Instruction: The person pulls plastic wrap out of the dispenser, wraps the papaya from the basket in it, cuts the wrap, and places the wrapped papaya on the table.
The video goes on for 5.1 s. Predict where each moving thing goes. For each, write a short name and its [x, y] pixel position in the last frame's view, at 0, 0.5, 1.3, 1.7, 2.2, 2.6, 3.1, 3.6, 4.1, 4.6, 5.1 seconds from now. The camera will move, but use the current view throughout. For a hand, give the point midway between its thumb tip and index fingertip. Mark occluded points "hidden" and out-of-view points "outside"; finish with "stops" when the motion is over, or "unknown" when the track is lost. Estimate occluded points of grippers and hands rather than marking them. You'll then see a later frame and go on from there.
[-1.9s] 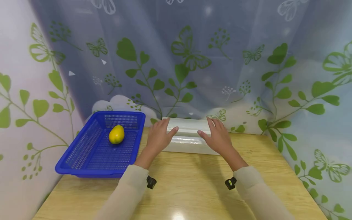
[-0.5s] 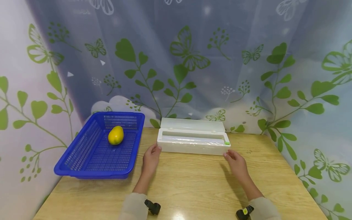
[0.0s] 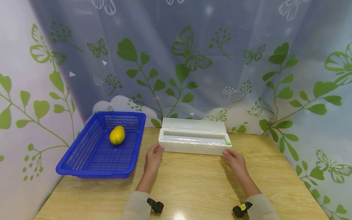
clear plastic wrap sheet: [193, 143] [193, 143] [193, 144] [193, 144] [194, 144] [194, 145] [194, 145] [195, 141] [195, 139] [195, 137] [195, 133]
left hand: [162, 144] [163, 144] [166, 143] [166, 143] [166, 142] [167, 144] [168, 143] [167, 138] [167, 135] [167, 130] [168, 127]
right hand: [222, 148] [223, 146] [221, 145] [221, 145] [223, 144] [222, 148] [220, 146] [222, 140] [222, 138] [224, 134] [224, 131]

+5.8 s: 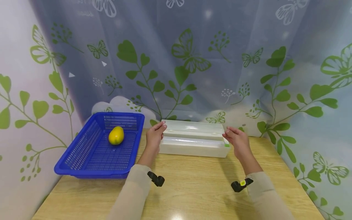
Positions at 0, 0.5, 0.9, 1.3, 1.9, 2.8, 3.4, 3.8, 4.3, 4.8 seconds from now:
clear plastic wrap sheet: [194, 133] [195, 130] [194, 127] [194, 126] [195, 122] [197, 118] [197, 116] [197, 122] [197, 133] [197, 149]
left hand: [166, 123] [166, 118] [166, 114] [166, 111] [166, 105] [167, 95] [167, 93] [164, 102] [160, 121] [156, 151]
right hand: [225, 127] [225, 123] [227, 119] [227, 116] [230, 111] [234, 103] [236, 101] [239, 110] [243, 129] [247, 156]

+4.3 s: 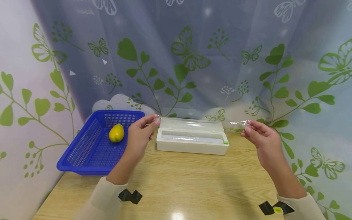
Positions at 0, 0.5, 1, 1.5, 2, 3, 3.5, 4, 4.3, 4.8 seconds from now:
clear plastic wrap sheet: [197, 130] [196, 146] [196, 162] [195, 168] [193, 167] [192, 172] [192, 175] stops
left hand: [160, 118] [157, 147] [154, 173] [155, 183] [155, 182] [157, 189] [157, 195] [157, 191] [158, 189] [158, 196]
right hand: [242, 126] [246, 152] [244, 174] [240, 184] [232, 183] [224, 192] [226, 197] stops

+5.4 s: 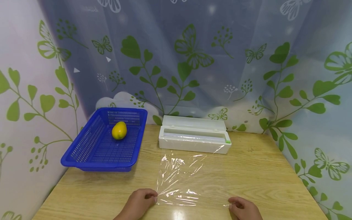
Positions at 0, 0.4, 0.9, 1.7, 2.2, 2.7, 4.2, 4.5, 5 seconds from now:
left hand: [159, 193] [159, 194] [160, 195] [161, 193] [159, 194] [160, 188] [131, 118] [126, 111] [122, 107]

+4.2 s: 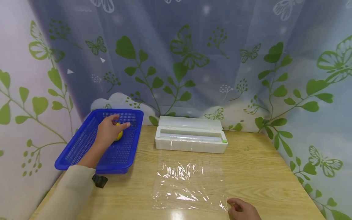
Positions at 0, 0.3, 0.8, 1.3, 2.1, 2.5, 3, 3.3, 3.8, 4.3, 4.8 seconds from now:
yellow papaya: [117, 132] [117, 132] [117, 132] [117, 132] [117, 132] [116, 132] [117, 131] [118, 129] [122, 122] [130, 115] [150, 120]
left hand: [127, 119] [121, 112] [117, 108] [117, 109] [121, 120] [123, 124] [124, 125] [125, 123] [129, 115] [137, 109] [158, 115]

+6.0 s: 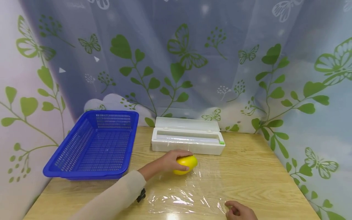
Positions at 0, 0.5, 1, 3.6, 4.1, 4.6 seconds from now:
yellow papaya: [184, 164] [186, 170] stops
left hand: [191, 158] [192, 166] [193, 167] [152, 206] [151, 204] [150, 202]

